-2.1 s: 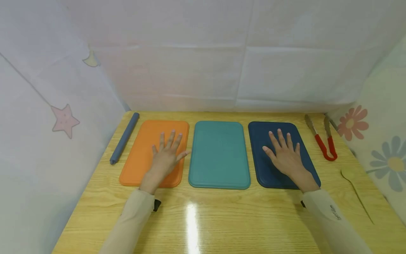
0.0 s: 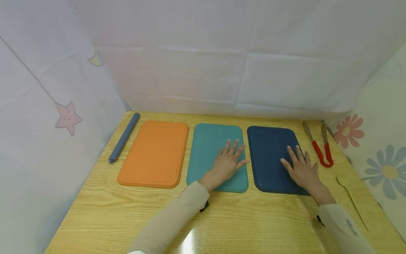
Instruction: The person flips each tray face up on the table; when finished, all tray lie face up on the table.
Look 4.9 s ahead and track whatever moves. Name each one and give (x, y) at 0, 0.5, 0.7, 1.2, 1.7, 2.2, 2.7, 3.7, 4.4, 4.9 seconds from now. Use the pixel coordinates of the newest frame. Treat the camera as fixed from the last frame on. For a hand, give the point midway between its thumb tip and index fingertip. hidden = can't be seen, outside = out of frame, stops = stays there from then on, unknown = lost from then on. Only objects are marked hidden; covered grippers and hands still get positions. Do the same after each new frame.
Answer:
dark blue tray: (279, 159) (279, 159) (279, 159) (279, 159) (280, 158) (279, 158) (280, 158) (286, 156) (288, 155) (290, 152)
left hand: (241, 153) (254, 154) (259, 154) (262, 158) (259, 160) (259, 161) (259, 160) (263, 162) (268, 179) (267, 181)

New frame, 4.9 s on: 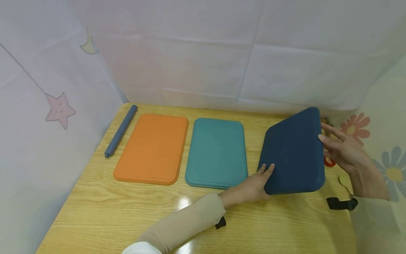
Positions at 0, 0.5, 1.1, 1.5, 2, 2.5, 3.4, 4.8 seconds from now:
dark blue tray: (294, 152) (290, 150) (283, 144) (279, 141) (278, 141) (275, 145) (273, 155) (276, 160)
left hand: (268, 181) (272, 179) (274, 173) (271, 167) (276, 163) (272, 159) (264, 161) (257, 161)
right hand: (315, 130) (306, 123) (292, 116) (283, 114) (279, 115) (273, 117) (267, 126) (291, 154)

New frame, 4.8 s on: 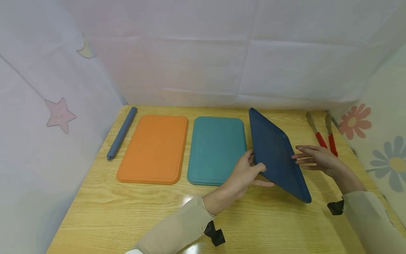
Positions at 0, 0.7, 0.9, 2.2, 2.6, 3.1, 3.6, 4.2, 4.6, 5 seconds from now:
dark blue tray: (277, 155) (278, 156) (279, 155) (290, 167) (289, 164) (289, 162) stops
left hand: (257, 157) (259, 155) (258, 153) (252, 157) (253, 158) (253, 152) (252, 151) (257, 166) (243, 160) (207, 157)
right hand: (292, 148) (295, 152) (294, 157) (310, 160) (309, 157) (308, 155) (308, 154) (307, 155) (290, 153) (263, 148)

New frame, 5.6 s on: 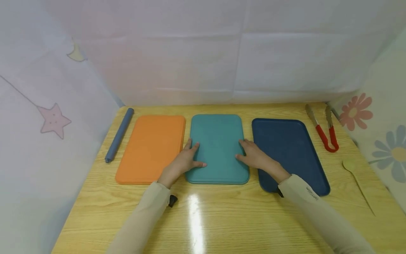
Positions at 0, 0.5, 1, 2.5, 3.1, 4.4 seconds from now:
left hand: (197, 153) (196, 152) (197, 152) (197, 153) (197, 153) (199, 177)
right hand: (233, 147) (230, 146) (230, 146) (242, 135) (240, 131) (239, 126)

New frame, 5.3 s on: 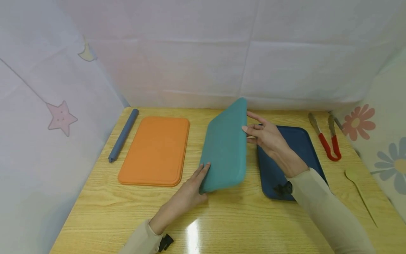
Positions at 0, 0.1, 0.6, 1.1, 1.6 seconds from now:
teal tray: (226, 147) (226, 146) (221, 141) (220, 139) (217, 139)
left hand: (202, 178) (203, 178) (206, 175) (209, 170) (212, 167)
right hand: (240, 120) (238, 118) (229, 112) (224, 111) (215, 111)

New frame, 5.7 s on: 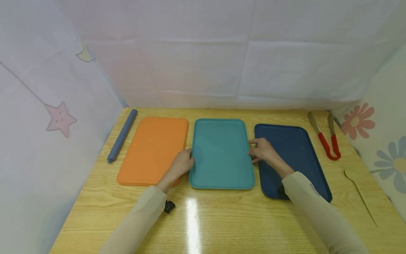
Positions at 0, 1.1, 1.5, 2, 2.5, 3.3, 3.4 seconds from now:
left hand: (188, 153) (182, 148) (152, 150) (141, 150) (142, 149) (139, 146) (138, 147)
right hand: (244, 147) (244, 148) (222, 149) (185, 149) (174, 151) (174, 148) (174, 147)

